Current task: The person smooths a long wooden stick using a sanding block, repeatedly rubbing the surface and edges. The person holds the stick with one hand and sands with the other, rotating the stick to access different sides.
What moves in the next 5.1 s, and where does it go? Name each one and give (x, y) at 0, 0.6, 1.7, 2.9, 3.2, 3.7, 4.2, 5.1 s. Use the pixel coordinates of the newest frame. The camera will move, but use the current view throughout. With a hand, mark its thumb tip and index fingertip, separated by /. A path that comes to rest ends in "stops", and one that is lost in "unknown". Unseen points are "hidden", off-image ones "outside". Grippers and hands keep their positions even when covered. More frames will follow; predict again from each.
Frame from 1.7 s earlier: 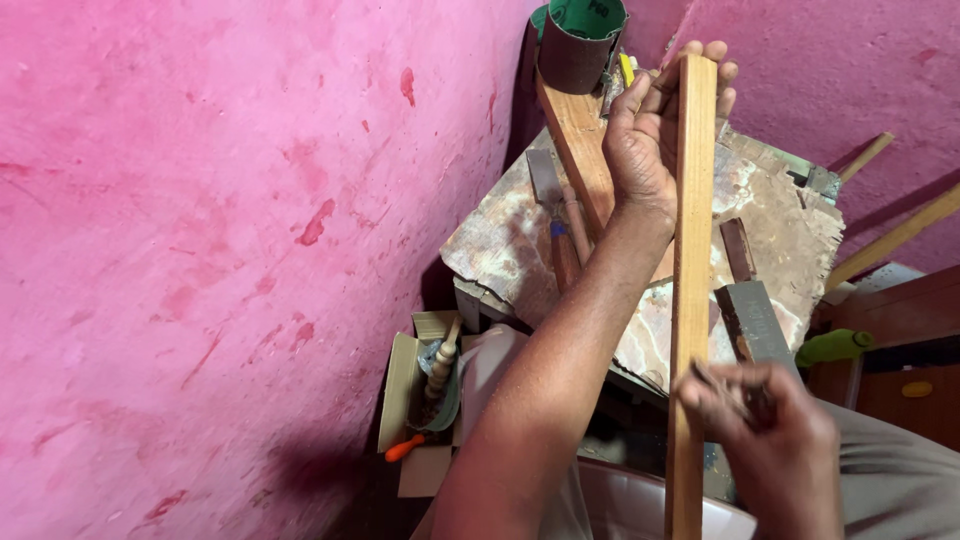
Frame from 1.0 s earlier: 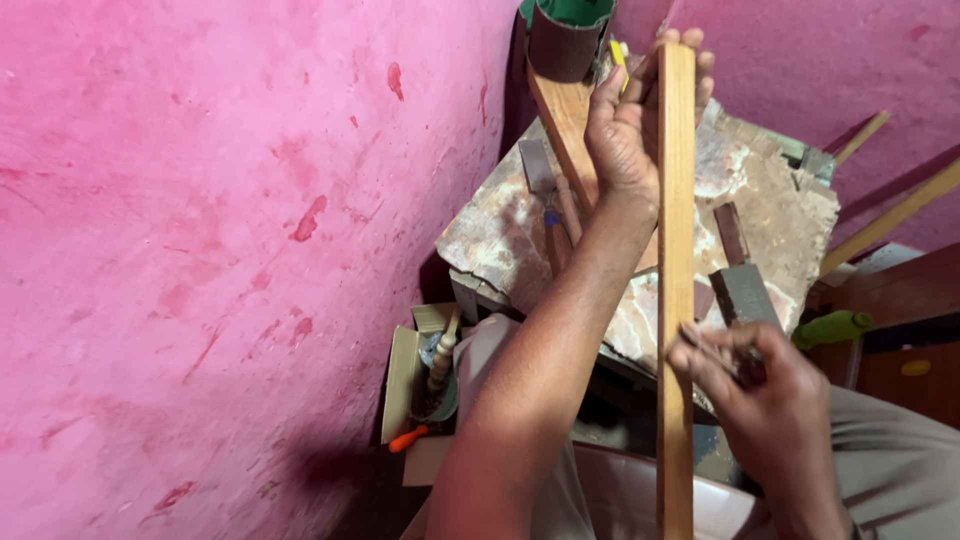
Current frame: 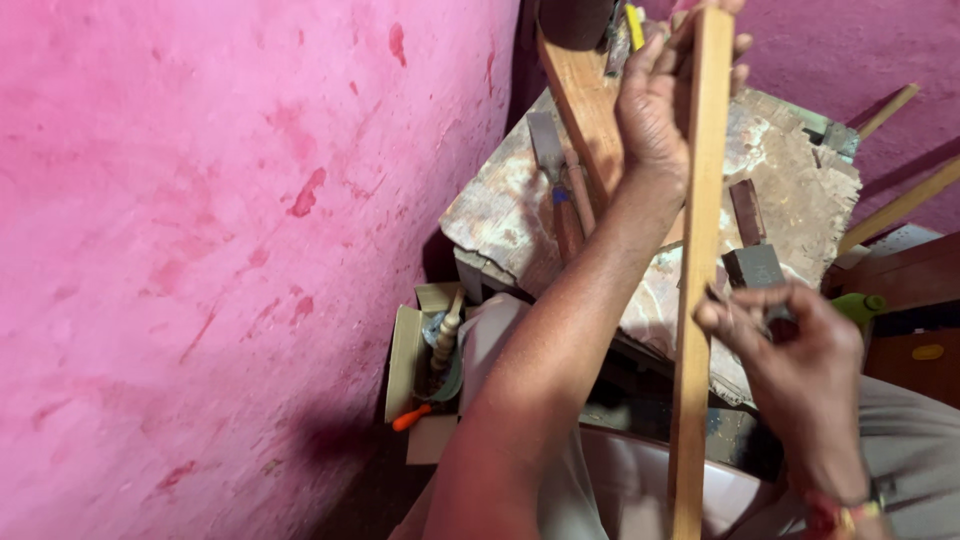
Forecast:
long wooden stick: (701, 270) (701, 265) (707, 264) (701, 263) (700, 264) (699, 263) (695, 261) (711, 248)
folded brown sandpaper piece: (735, 312) (741, 348) (753, 378) (751, 351) (747, 285) (731, 382) (736, 256) (750, 403)
left hand: (656, 42)/(705, 24) (649, 52)/(697, 37) (650, 52)/(695, 30) (650, 47)/(703, 17) (661, 43)/(716, 10) (650, 52)/(699, 17) (649, 41)/(704, 4) (659, 39)/(710, 2)
right hand: (704, 314)/(730, 309) (708, 349)/(723, 332) (714, 368)/(728, 347) (720, 355)/(726, 337) (716, 289)/(728, 276) (703, 379)/(712, 366) (709, 258)/(729, 252) (719, 388)/(736, 383)

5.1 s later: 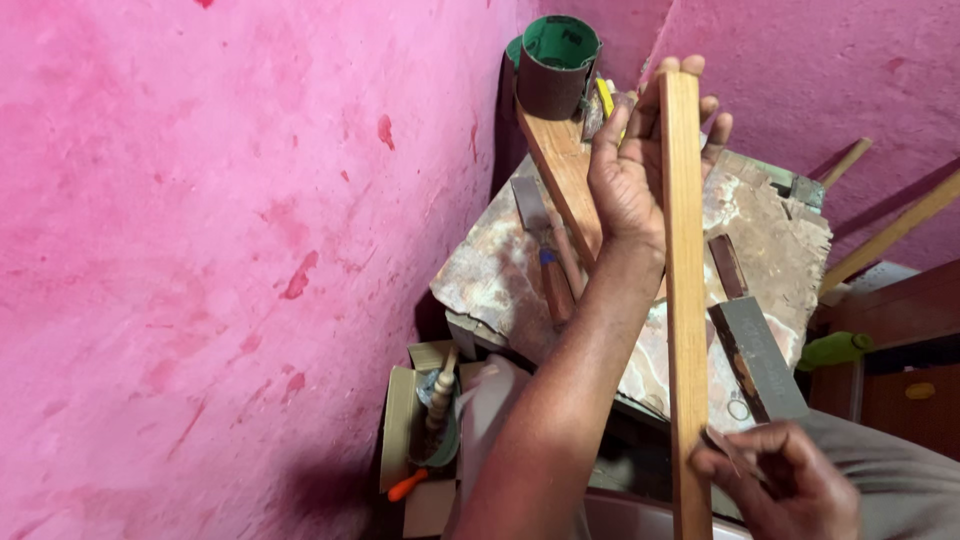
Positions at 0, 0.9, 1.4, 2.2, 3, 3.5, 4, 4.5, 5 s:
long wooden stick: (686, 303) (660, 305) (673, 312) (668, 316) (682, 306) (697, 311) stops
folded brown sandpaper piece: (737, 456) (697, 327) (711, 341) (713, 328) (735, 430) (730, 172) (731, 200) (733, 282) (731, 90)
left hand: (621, 109)/(664, 78) (596, 104)/(640, 78) (619, 108)/(656, 88) (607, 111)/(646, 84) (620, 107)/(660, 80) (639, 116)/(685, 78) (630, 116)/(674, 84) (638, 110)/(683, 78) (643, 109)/(680, 83)
right hand: (705, 442)/(721, 435) (679, 333)/(695, 324) (682, 345)/(704, 338) (689, 337)/(707, 332) (705, 425)/(722, 416) (709, 179)/(729, 182) (698, 197)/(721, 208) (705, 286)/(720, 291) (720, 92)/(736, 97)

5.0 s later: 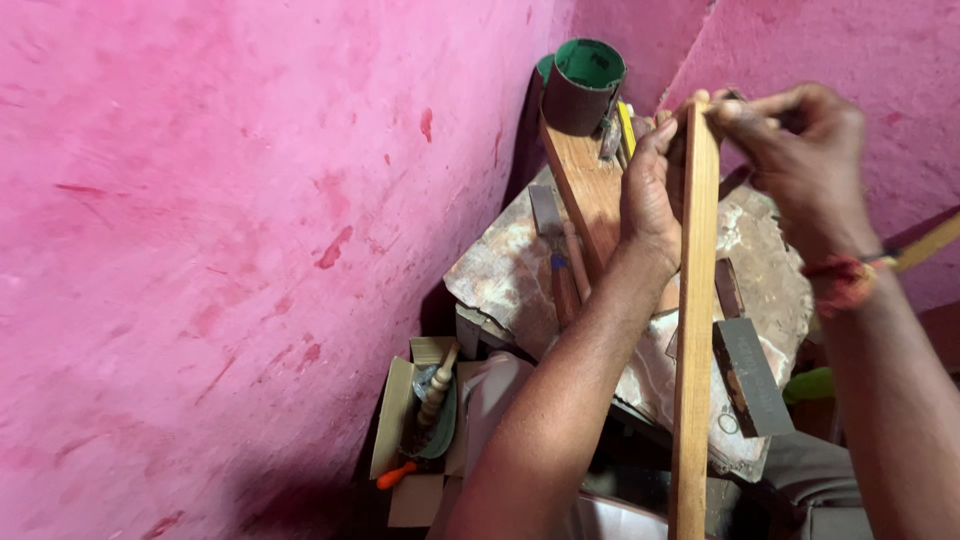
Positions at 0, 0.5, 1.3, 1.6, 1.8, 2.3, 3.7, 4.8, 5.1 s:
long wooden stick: (694, 322) (688, 312) (680, 300) (681, 302) (690, 293) (686, 294) (681, 317) (691, 311) (698, 306)
folded brown sandpaper piece: (750, 117) (786, 288) (764, 301) hidden hidden hidden hidden hidden hidden
folded brown sandpaper piece: (729, 288) (729, 288) (729, 288) (737, 271) (809, 248) (789, 273) (761, 290) stops
left hand: (666, 128)/(703, 107) (663, 119)/(693, 103) (648, 116)/(686, 90) (650, 117)/(686, 91) (659, 114)/(694, 86) (654, 114)/(688, 88) (641, 124)/(681, 103) (661, 126)/(697, 105) (658, 133)/(694, 109)
right hand: (740, 119)/(753, 125) (781, 273)/(785, 288) (761, 275)/(777, 276) (736, 278)/(745, 283) (812, 251)/(774, 245) (788, 266)/(766, 258) (686, 319)/(706, 310) (691, 332)/(737, 300) (690, 417)/(735, 382)

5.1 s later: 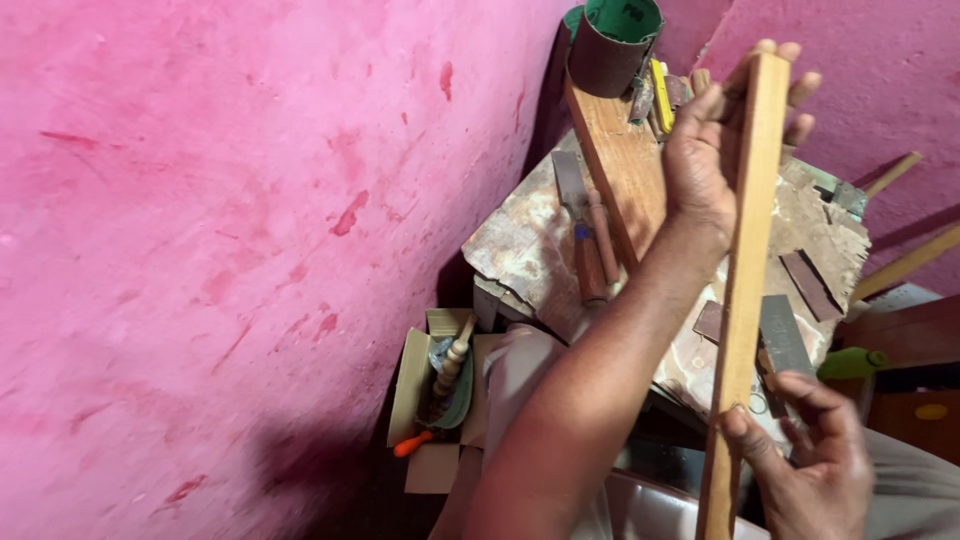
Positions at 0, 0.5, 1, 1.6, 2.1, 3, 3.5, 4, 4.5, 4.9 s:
long wooden stick: (742, 293) (730, 283) (739, 291) (722, 297) (744, 299) (738, 298) (740, 301) (731, 305) (731, 302) (735, 289)
small pale sandpaper scrap: hidden hidden hidden hidden hidden (757, 399) (766, 338) (759, 296) (751, 352) (746, 449)
left hand: (712, 98)/(757, 69) (698, 85)/(741, 59) (720, 78)/(762, 51) (692, 79)/(740, 53) (718, 86)/(771, 57) (702, 82)/(759, 54) (708, 82)/(762, 52) (706, 89)/(756, 66) (706, 93)/(753, 78) (695, 85)/(732, 68)
right hand: (729, 411)/(781, 376) (715, 398)/(765, 353) (729, 343)/(803, 296) (717, 316)/(800, 260) (740, 314)/(837, 256) (745, 401)/(742, 399) (758, 348)/(759, 366) (756, 304)/(760, 311) (747, 363)/(751, 370) (722, 431)/(737, 431)

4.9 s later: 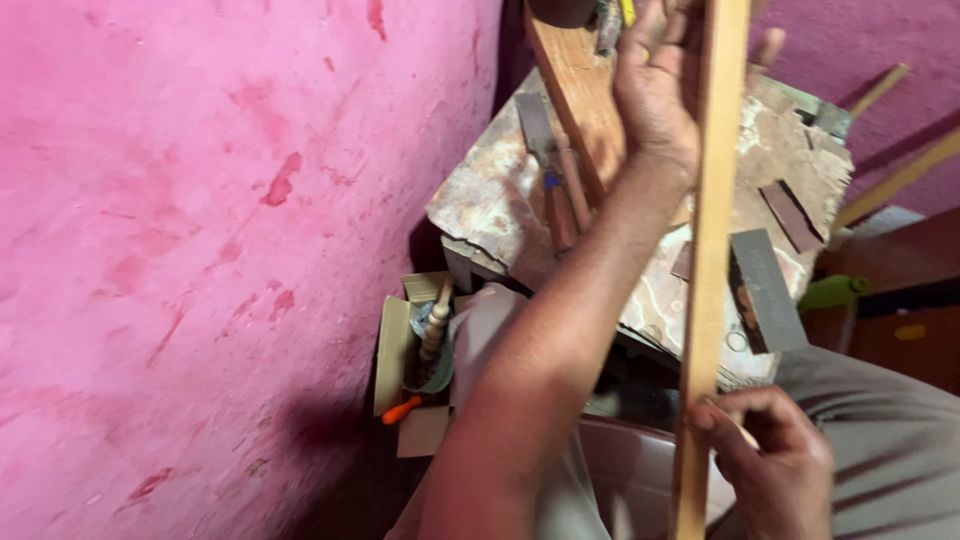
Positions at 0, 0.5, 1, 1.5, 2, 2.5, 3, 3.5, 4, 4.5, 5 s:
long wooden stick: (710, 247) (710, 255) (721, 257) (739, 240) (730, 239) (720, 262) (721, 253) (730, 247) (713, 263) (722, 269) (740, 254)
small pale sandpaper scrap: (723, 411) (723, 351) (752, 199) (744, 327) (741, 379) (762, 178) (745, 259) (746, 392) (741, 268) (749, 212) (758, 337)
left hand: (659, 27)/(698, 4) (663, 35)/(709, 13) (671, 37)/(743, 4) (679, 43)/(749, 10) (673, 39)/(742, 10) (670, 29)/outside (679, 29)/outside (671, 35)/outside (663, 28)/outside (678, 34)/outside (704, 35)/(760, 6)
right hand: (699, 394)/(715, 394) (705, 365)/(731, 354) (743, 202)/(777, 184) (730, 328)/(769, 307) (717, 382)/(743, 357) (739, 193)/(771, 178) (732, 266)/(746, 271) (731, 382)/(734, 382) (726, 271)/(736, 280) (734, 217)/(756, 229) (745, 337)/(752, 341)

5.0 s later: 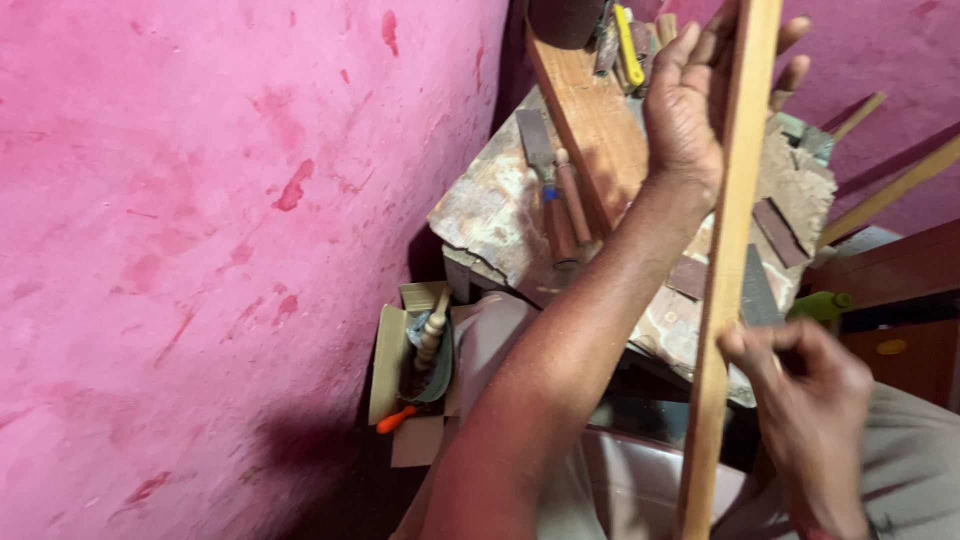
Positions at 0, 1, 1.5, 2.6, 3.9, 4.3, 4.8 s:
long wooden stick: (729, 258) (733, 253) (749, 244) (750, 236) (734, 224) (719, 226) (733, 223)
small pale sandpaper scrap: (747, 337) (774, 26) (774, 284) (811, 42) (771, 139) (762, 88) outside
left hand: (692, 47)/(745, 21) (662, 39)/outside (667, 34)/outside (688, 35)/outside (711, 28)/outside (713, 31)/outside (720, 30)/outside
right hand: (735, 338)/(742, 342) (753, 35)/(793, 31) (747, 288)/(789, 282) (788, 45)/(824, 38) (750, 153)/(760, 171) (741, 100)/(752, 121) (762, 8)/(771, 35)

